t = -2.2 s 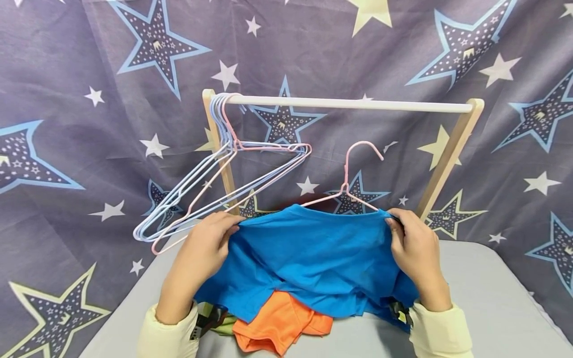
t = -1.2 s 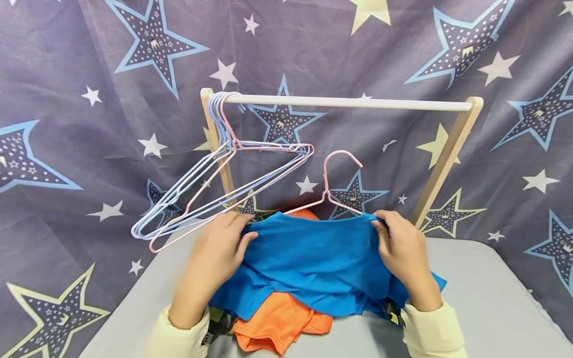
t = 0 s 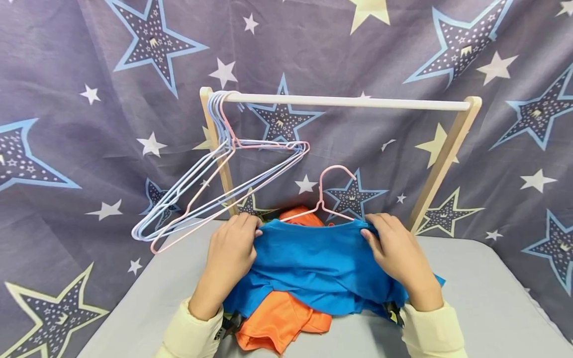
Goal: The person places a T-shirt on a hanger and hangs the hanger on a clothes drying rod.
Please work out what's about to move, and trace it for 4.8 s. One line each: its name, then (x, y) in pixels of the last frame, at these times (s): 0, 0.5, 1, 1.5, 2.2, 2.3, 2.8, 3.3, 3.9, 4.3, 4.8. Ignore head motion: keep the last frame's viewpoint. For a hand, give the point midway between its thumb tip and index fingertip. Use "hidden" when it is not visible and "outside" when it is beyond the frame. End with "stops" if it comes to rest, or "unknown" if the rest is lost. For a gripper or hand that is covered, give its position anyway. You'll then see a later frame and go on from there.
blue T-shirt: (318, 266) (322, 268) (321, 269) (317, 272) (318, 276) (319, 276) (319, 274) (320, 265) (321, 258) (340, 257) (354, 266)
pink wire hanger: (321, 207) (325, 209) (330, 214) (335, 223) (337, 227) (337, 227) (333, 218) (340, 199) (354, 166) (360, 161) (368, 154)
left hand: (250, 226) (256, 228) (260, 231) (265, 239) (275, 251) (275, 251) (275, 251) (252, 236) (196, 203) (184, 199) (186, 199)
right hand: (356, 224) (348, 218) (324, 223) (318, 225) (320, 227) (321, 227) (318, 219) (323, 200) (336, 172) (346, 164) (351, 159)

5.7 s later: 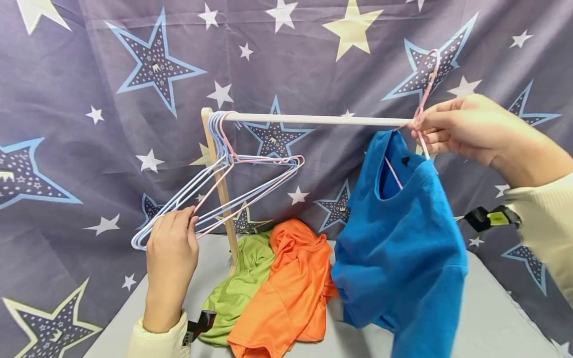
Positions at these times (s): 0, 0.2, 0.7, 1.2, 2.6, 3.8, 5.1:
blue T-shirt: (401, 244) (416, 246) (429, 250) (424, 258) (406, 266) (413, 257) (413, 257)
pink wire hanger: (417, 123) (426, 121) (444, 125) (443, 139) (427, 166) stops
pink wire hanger: (233, 184) (233, 183) (232, 185) (233, 184) (237, 184) (249, 180) (250, 180)
left hand: (188, 212) (188, 212) (186, 213) (187, 213) (194, 211) (205, 209) (205, 211)
right hand: (403, 124) (412, 124) (426, 134) (431, 150) (415, 177) (385, 152) (332, 189)

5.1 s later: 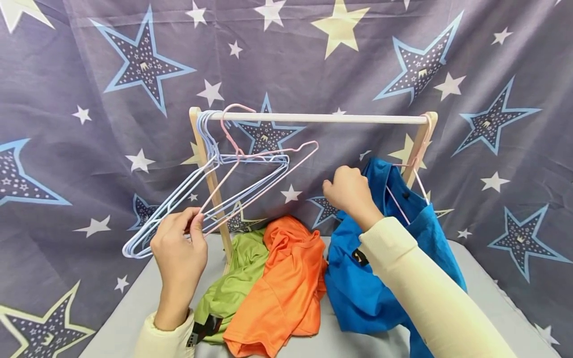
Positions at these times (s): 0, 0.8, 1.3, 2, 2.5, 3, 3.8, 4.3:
pink wire hanger: (241, 179) (257, 193) (264, 203) (266, 213) (269, 215) (265, 212) stops
left hand: (195, 211) (202, 216) (205, 221) (210, 228) (210, 229) (208, 229) (204, 227) (201, 228)
right hand: (323, 187) (313, 215) (311, 233) (304, 240) (302, 248) (310, 238) (313, 240) (300, 233)

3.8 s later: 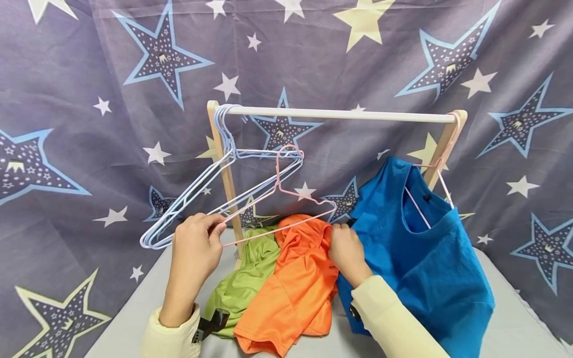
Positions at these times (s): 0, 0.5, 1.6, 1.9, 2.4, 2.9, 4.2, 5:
right hand: (326, 239) (312, 231) (316, 220) (321, 213) (327, 205) (337, 202) (327, 193) (326, 199)

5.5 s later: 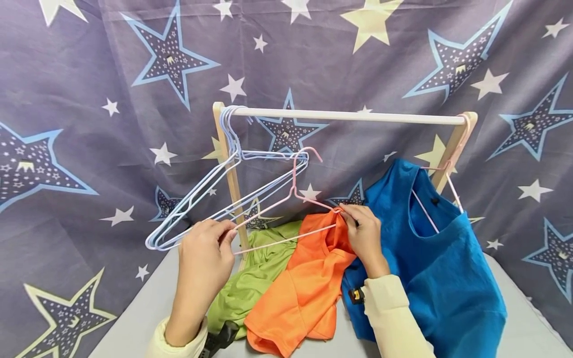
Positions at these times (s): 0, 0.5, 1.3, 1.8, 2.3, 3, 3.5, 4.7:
pink wire hanger: (292, 215) (299, 218) (308, 219) (310, 218) (293, 212) (293, 214) (301, 217) (307, 221)
left hand: (228, 229) (232, 229) (239, 230) (240, 230) (226, 224) (224, 224) (232, 228) (238, 230)
right hand: (334, 207) (336, 213) (330, 217) (332, 212) (339, 210) (342, 216) (334, 217) (328, 217)

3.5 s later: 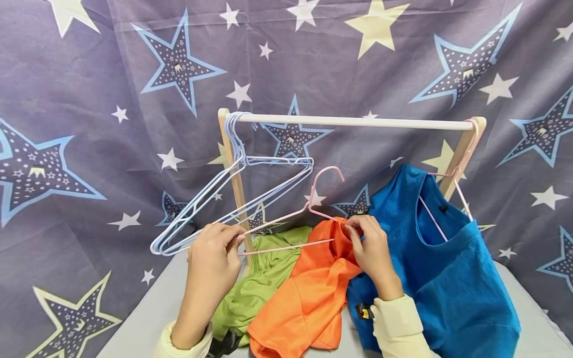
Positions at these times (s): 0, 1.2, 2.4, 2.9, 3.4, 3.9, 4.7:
pink wire hanger: (305, 223) (312, 227) (322, 229) (324, 227) (323, 226) (322, 228) (338, 222)
orange T-shirt: (307, 290) (308, 292) (307, 292) (307, 293) (312, 300) (312, 306) (309, 300)
left hand: (236, 233) (243, 236) (260, 232) (274, 236) (320, 266) (334, 282) (311, 278)
right hand: (340, 224) (333, 223) (326, 223) (327, 222) (326, 222) (326, 223) (339, 218)

